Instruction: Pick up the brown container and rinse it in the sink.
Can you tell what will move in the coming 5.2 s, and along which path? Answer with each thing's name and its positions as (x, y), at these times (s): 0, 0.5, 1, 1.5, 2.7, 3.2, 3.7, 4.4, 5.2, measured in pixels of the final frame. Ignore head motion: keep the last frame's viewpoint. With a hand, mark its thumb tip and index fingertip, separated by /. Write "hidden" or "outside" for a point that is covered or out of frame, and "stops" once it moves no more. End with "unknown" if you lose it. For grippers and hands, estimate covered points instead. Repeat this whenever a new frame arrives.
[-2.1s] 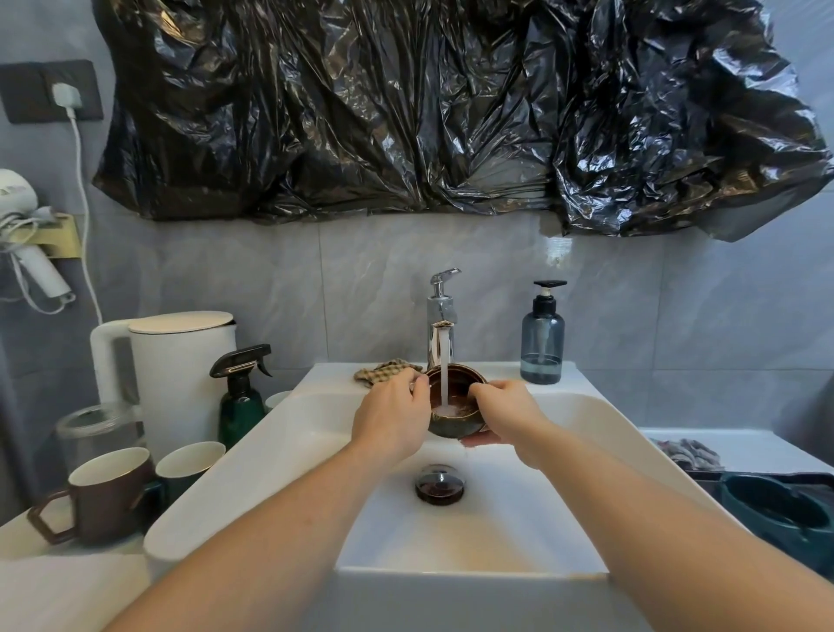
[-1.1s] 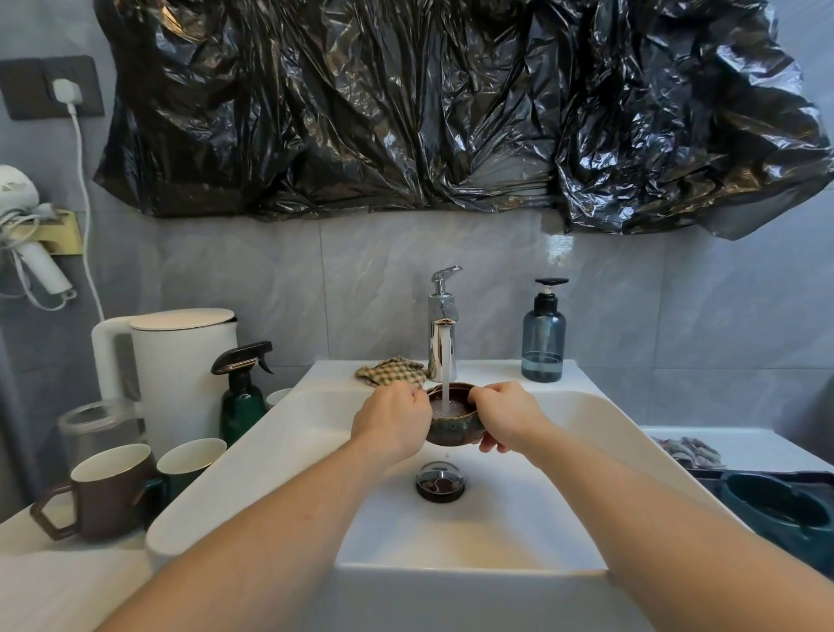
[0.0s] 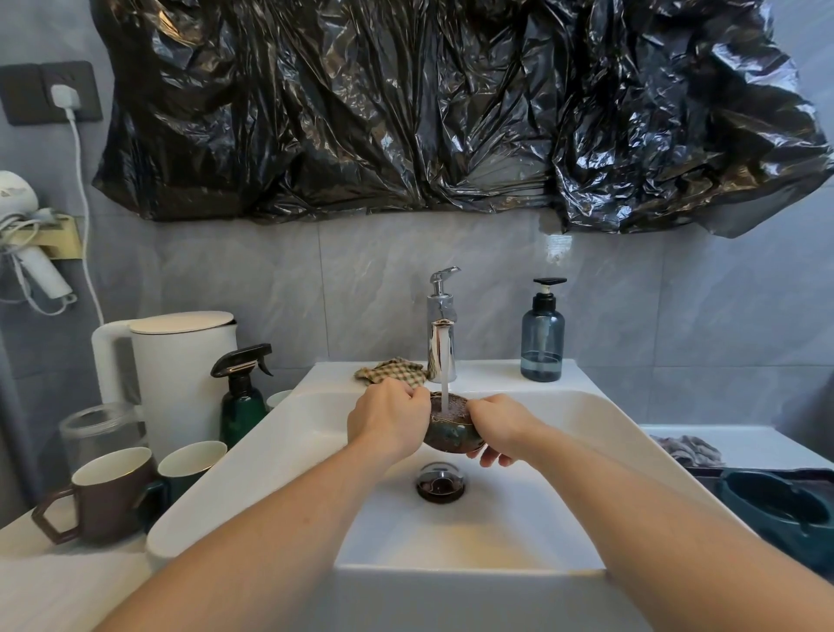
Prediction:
brown ceramic container: (453, 424) (451, 421) (448, 416) (446, 415) (447, 425) (455, 404) (442, 420) (446, 419) (450, 425)
left hand: (411, 388)/(410, 420) (412, 398)/(413, 426) (435, 421)/(431, 403) (430, 391)/(426, 395) (434, 389)/(431, 391) (453, 404)/(436, 392) (423, 390)/(426, 386) (421, 409)/(428, 384) (423, 399)/(435, 407)
right hand: (474, 404)/(465, 430) (475, 397)/(469, 426) (470, 392)/(455, 392) (463, 410)/(456, 409) (453, 403)/(451, 413) (476, 394)/(468, 393) (454, 415)/(450, 411) (470, 412)/(456, 404) (473, 402)/(461, 417)

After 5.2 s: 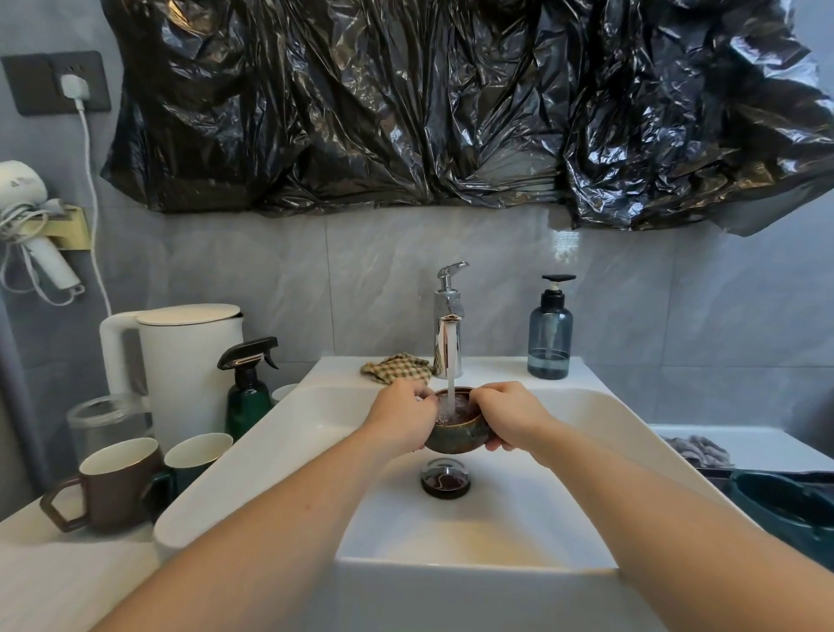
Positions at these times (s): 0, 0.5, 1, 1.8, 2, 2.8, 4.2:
brown ceramic container: (456, 421) (458, 430) (452, 414) (443, 413) (446, 416) (448, 428) (437, 399)
left hand: (430, 395)/(441, 403) (426, 405)/(440, 422) (416, 370)/(426, 377) (481, 285)/(470, 271) (467, 294)/(467, 267) (411, 412)/(422, 434) (411, 387)/(415, 364)
right hand: (480, 398)/(467, 413) (480, 406)/(475, 430) (472, 381)/(469, 413) (474, 377)/(472, 402) (476, 381)/(476, 403) (465, 389)/(466, 419) (457, 378)/(449, 358)

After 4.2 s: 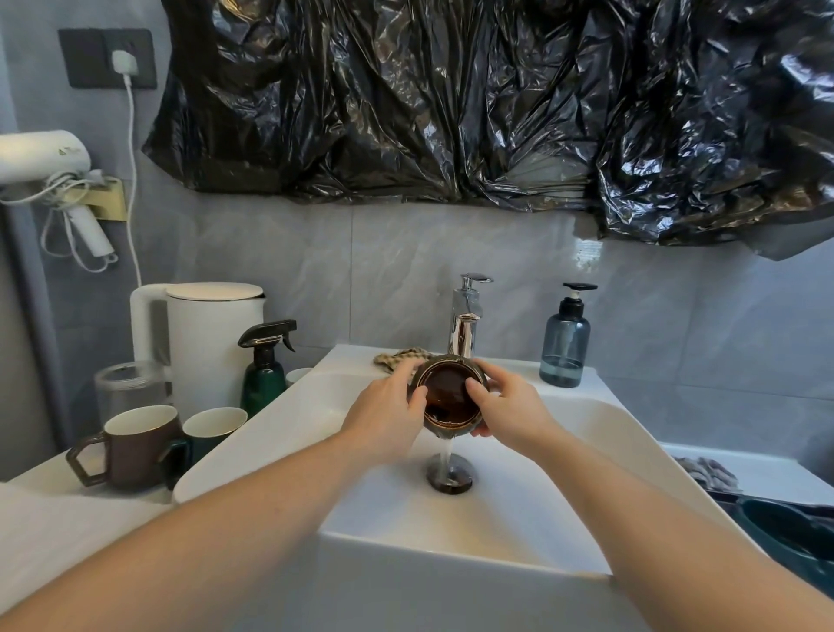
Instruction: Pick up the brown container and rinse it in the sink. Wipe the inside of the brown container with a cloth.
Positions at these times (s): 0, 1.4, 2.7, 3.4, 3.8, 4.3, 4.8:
brown ceramic container: (448, 395) (444, 400) (375, 407) (371, 394) (365, 408) (412, 382) (431, 412)
checkered cloth: (403, 358) (403, 358) (403, 358) (405, 365) (436, 385) (490, 435) (482, 411)
left hand: (424, 381)/(430, 359) (415, 397)/(426, 378) (374, 377)/(364, 383) (380, 375)/(369, 361) (374, 377)/(358, 377) (407, 342)/(400, 366) (420, 381)/(416, 402)
right hand: (470, 377)/(463, 356) (463, 414)/(458, 373) (447, 397)/(447, 372) (403, 372)/(402, 347) (457, 386)/(441, 384) (519, 421)/(485, 423) (517, 405)/(484, 408)

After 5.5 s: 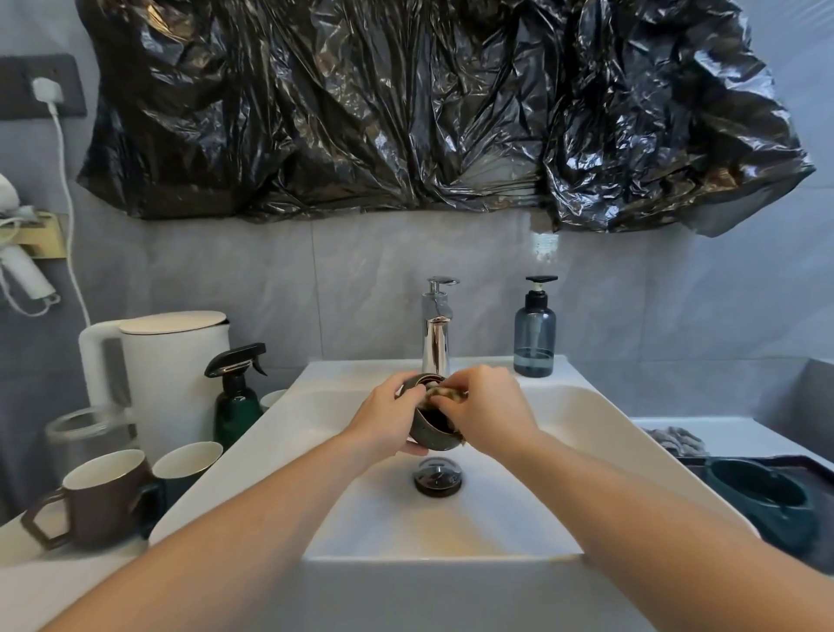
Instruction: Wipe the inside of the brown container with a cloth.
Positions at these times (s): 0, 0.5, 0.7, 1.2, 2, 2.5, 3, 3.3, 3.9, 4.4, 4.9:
brown ceramic container: (433, 413) (430, 414) (422, 414) (431, 423) (421, 417) (428, 422) (414, 414) (421, 410) (421, 415) (420, 411) (399, 418)
checkered cloth: (443, 395) (442, 403) (426, 417) (439, 405) (424, 425) (432, 409) (415, 409) (418, 408) (417, 423) (435, 410) (435, 391)
left hand: (420, 385)/(428, 375) (423, 382)/(436, 376) (409, 380)/(424, 374) (422, 384)/(436, 389) (408, 377)/(423, 386) (414, 381)/(423, 405) (397, 370)/(409, 395) (402, 368)/(415, 393) (405, 370)/(418, 392) (402, 367)/(414, 386) (381, 370)/(388, 380)
right hand: (436, 392)/(435, 392) (436, 400)/(421, 399) (423, 417)/(407, 416) (436, 397)/(428, 396) (438, 423)/(413, 421) (429, 409)/(405, 403) (420, 421)/(430, 443) (423, 406)/(407, 405) (433, 419)/(427, 432) (413, 413)/(394, 421) (449, 373)/(441, 379)

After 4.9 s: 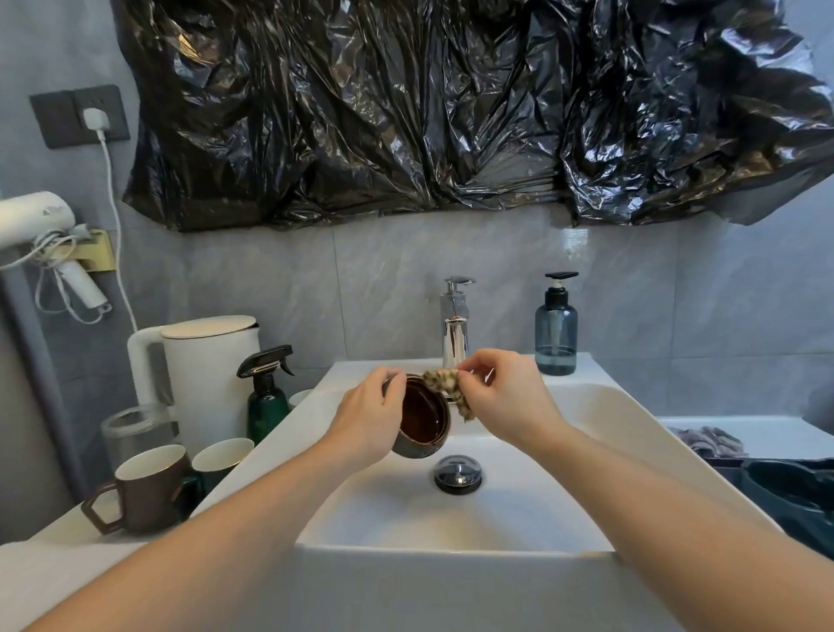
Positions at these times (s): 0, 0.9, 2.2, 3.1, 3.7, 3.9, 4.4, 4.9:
brown ceramic container: (417, 416) (422, 416) (416, 415) (408, 396) (415, 405) (412, 404) (420, 403) (425, 421)
checkered cloth: (450, 390) (432, 386) (432, 379) (448, 416) (441, 375) (454, 409) (445, 374) (450, 392)
left hand: (399, 369)/(406, 379) (414, 379)/(403, 367) (396, 391)/(399, 387) (384, 378)/(395, 375) (401, 392)/(398, 385) (397, 393)/(394, 385) (404, 392)/(403, 381) (416, 417)/(410, 401)
right hand: (465, 372)/(457, 377) (438, 376)/(424, 364) (432, 385)/(420, 371) (432, 395)/(428, 397) (436, 388)/(424, 376) (435, 396)/(428, 398) (438, 381)/(427, 369) (442, 398)/(433, 387)

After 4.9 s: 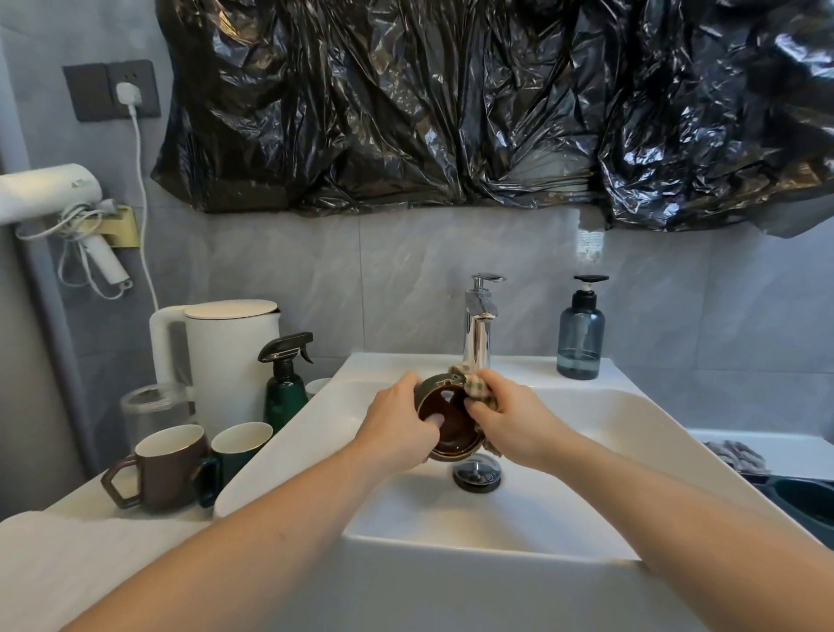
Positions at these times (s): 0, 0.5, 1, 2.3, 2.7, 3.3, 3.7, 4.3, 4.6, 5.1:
brown ceramic container: (448, 417) (435, 392) (443, 400) (447, 415) (445, 429) (438, 402) (431, 380) (451, 427) (442, 406) (452, 379)
checkered cloth: (476, 390) (477, 422) (472, 370) (472, 378) (461, 390) (476, 403) (472, 414) (463, 388) (468, 380) (487, 382)
left hand: (439, 412)/(434, 396) (423, 391)/(420, 369) (431, 398)/(428, 374) (431, 391)/(433, 391) (434, 409)/(431, 406) (426, 383)/(423, 378) (415, 365)/(412, 367) (444, 412)/(437, 395) (428, 384)/(424, 388) (437, 352)/(434, 364)
right hand: (467, 394)/(458, 383) (460, 401)/(455, 398) (466, 385)/(455, 368) (467, 391)/(460, 382) (455, 403)/(443, 379) (465, 381)/(450, 381) (459, 387)/(447, 379) (467, 398)/(455, 388) (464, 386)/(449, 368) (480, 368)/(469, 365)

